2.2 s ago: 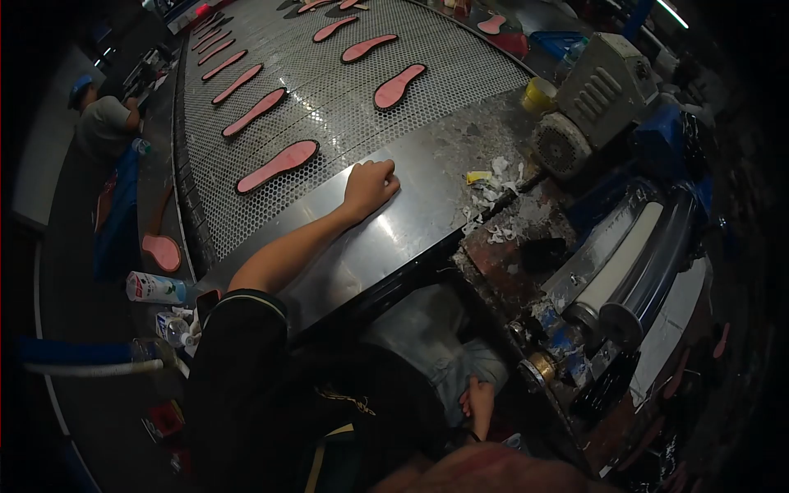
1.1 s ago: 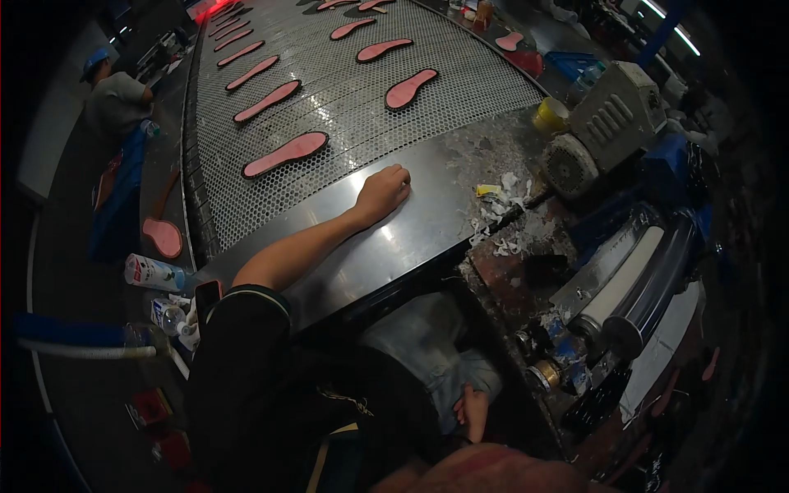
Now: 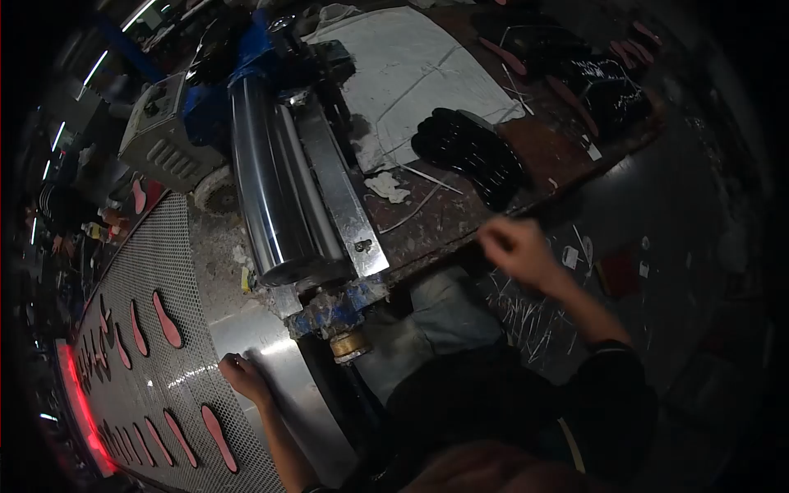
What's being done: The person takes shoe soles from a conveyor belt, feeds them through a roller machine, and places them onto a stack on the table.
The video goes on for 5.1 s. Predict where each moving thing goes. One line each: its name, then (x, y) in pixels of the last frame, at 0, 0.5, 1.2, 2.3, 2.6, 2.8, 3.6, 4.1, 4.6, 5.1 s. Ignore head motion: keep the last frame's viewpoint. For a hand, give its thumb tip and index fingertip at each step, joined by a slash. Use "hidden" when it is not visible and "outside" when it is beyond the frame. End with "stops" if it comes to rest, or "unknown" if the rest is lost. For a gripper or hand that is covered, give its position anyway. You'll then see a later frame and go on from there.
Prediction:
pink and black shoe sole with handwriting: hidden (480, 143) (320, 173) (232, 407) (229, 444) stops
pink and black shoe sole: hidden hidden hidden hidden hidden hidden (191, 53) (220, 20) (359, 109) (225, 192)
left hand: (236, 356)/(233, 358) (238, 368)/(232, 355) (256, 263)/(230, 182) (245, 401)/(245, 386) (249, 452)/(249, 442) (212, 436)/(214, 432) (235, 421)/(232, 423) (272, 374)/(268, 368) (218, 280)/(191, 236) (206, 253)/(188, 181)
right hand: (484, 247)/(483, 238) (516, 158)/(521, 146) (422, 184)/(397, 138) (463, 302)/(468, 316) (451, 304)/(462, 314) (451, 299)/(462, 309) (173, 67)/(204, 30) outside (432, 78)/(399, 62) (473, 284)/(463, 282)

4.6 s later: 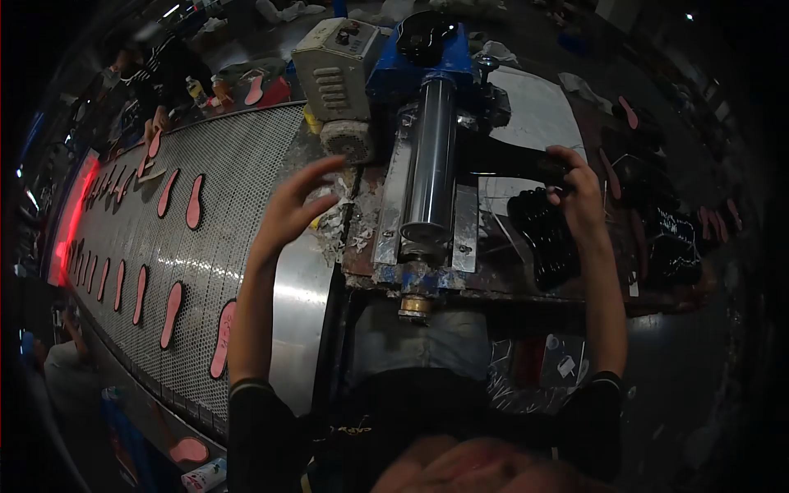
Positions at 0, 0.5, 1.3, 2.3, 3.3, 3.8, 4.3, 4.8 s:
pink and black shoe sole: (505, 160) (383, 148) (239, 223) (234, 196) stops
left hand: (339, 203)/(338, 158) (333, 178)/(357, 118) (213, 234)/(234, 223) (261, 242)/(258, 252) stops
right hand: (564, 174)/(550, 149) (495, 330)/(488, 325) (457, 344)/(460, 355) (457, 331)/(464, 350) (457, 332)/(465, 353) (451, 328)/(458, 349) (360, 404)/(346, 414) (375, 407)/(366, 433)

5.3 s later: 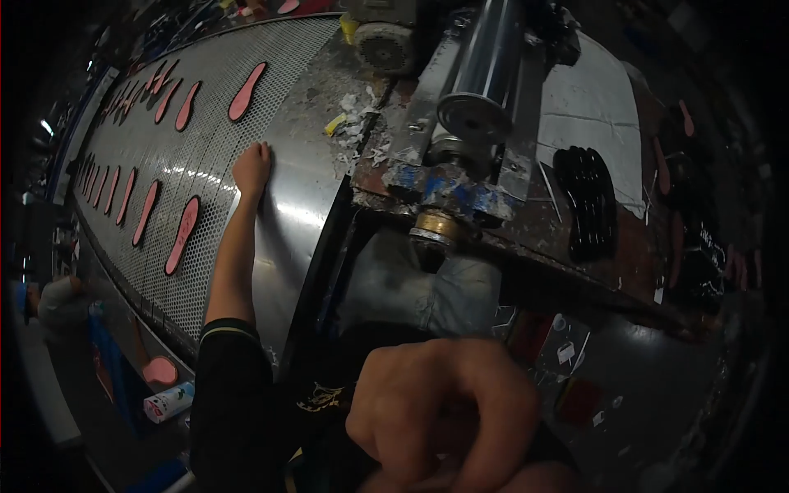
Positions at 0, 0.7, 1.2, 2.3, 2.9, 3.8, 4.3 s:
pink and black shoe sole: hidden (597, 203) (636, 175) (366, 64) (103, 265) (153, 211) (152, 245)
left hand: (265, 143)/(258, 154) (269, 143)/(259, 155) (275, 136)/(270, 136) (334, 121)/(353, 75) (214, 223)/(222, 214) (192, 221)/(194, 224) (210, 234)/(203, 228)
right hand: (526, 464)/outside (617, 206)/(627, 198) (645, 218)/(651, 205) outside outside outside outside

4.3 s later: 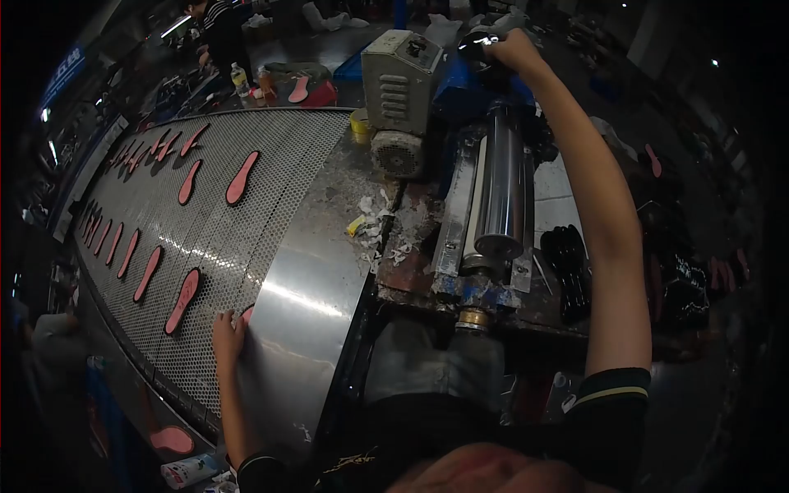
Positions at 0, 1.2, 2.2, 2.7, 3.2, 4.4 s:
pink and black shoe sole: (483, 47) (556, 201) (334, 255) (274, 189) stops
left hand: (239, 319)/(230, 311) (422, 211)/(432, 160) (298, 261)/(323, 261) (224, 222)/(249, 222) (287, 250)/(281, 260) (289, 252)/(282, 262)
right hand: (482, 51)/(496, 45) (619, 199)/(610, 193) (478, 380)/(480, 399) (481, 381)/(481, 400) (469, 373)/(478, 394) (471, 369)/(479, 393)

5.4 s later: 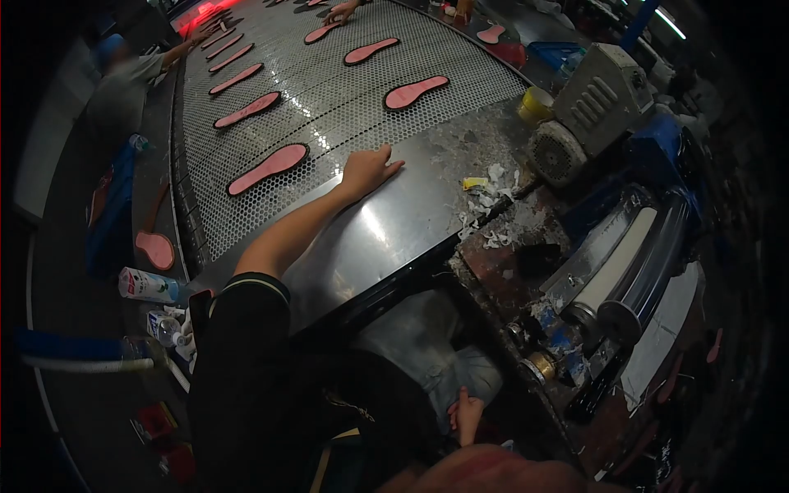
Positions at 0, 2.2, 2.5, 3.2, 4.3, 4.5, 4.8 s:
pink and black shoe sole: hidden hidden hidden hidden (613, 381) (624, 389) (661, 379)
left hand: (403, 165)/(382, 158) (392, 157)/(376, 167) (419, 306)/(427, 333) (452, 351)/(457, 381) (459, 370)/(436, 371) (452, 359)/(442, 347) (492, 244)/(512, 219)

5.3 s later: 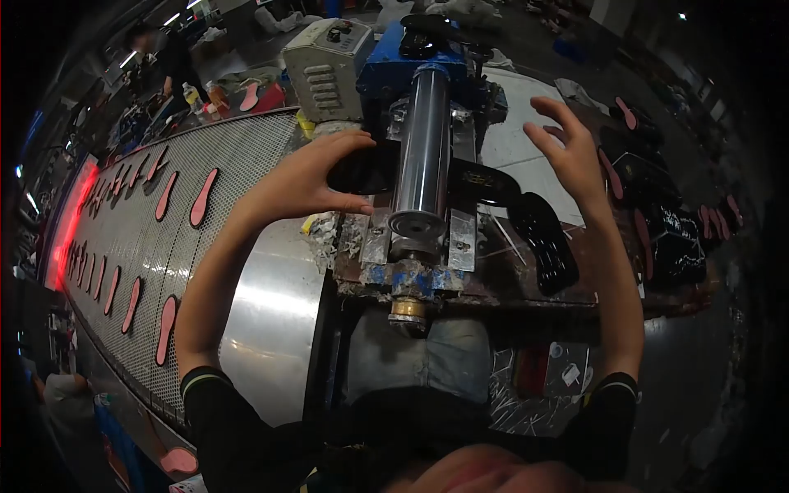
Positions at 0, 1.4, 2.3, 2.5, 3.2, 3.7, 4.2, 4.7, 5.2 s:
pink and black shoe sole: (425, 173) (178, 350) stops
pink and black shoe sole: (441, 30) (441, 30) (441, 30) (388, 35) (531, 161) (397, 150) (299, 212) (232, 248) (213, 207)
left hand: (367, 214)/(372, 140) (225, 353)/(233, 351) (308, 305)/(302, 319) (313, 308)/(305, 321) (304, 275)/(301, 256) (344, 193)/(361, 123) (270, 257)/(286, 224) (200, 265)/(222, 255) (232, 260)/(233, 272)
right hand: (526, 129)/(532, 101) (476, 33)/(481, 28) (492, 37)/(499, 25) (398, 56)/(407, 25) (590, 143)/(581, 143) (524, 310)/(516, 303) (482, 365)/(478, 359) (475, 377)/(472, 374) (448, 368)/(465, 387)

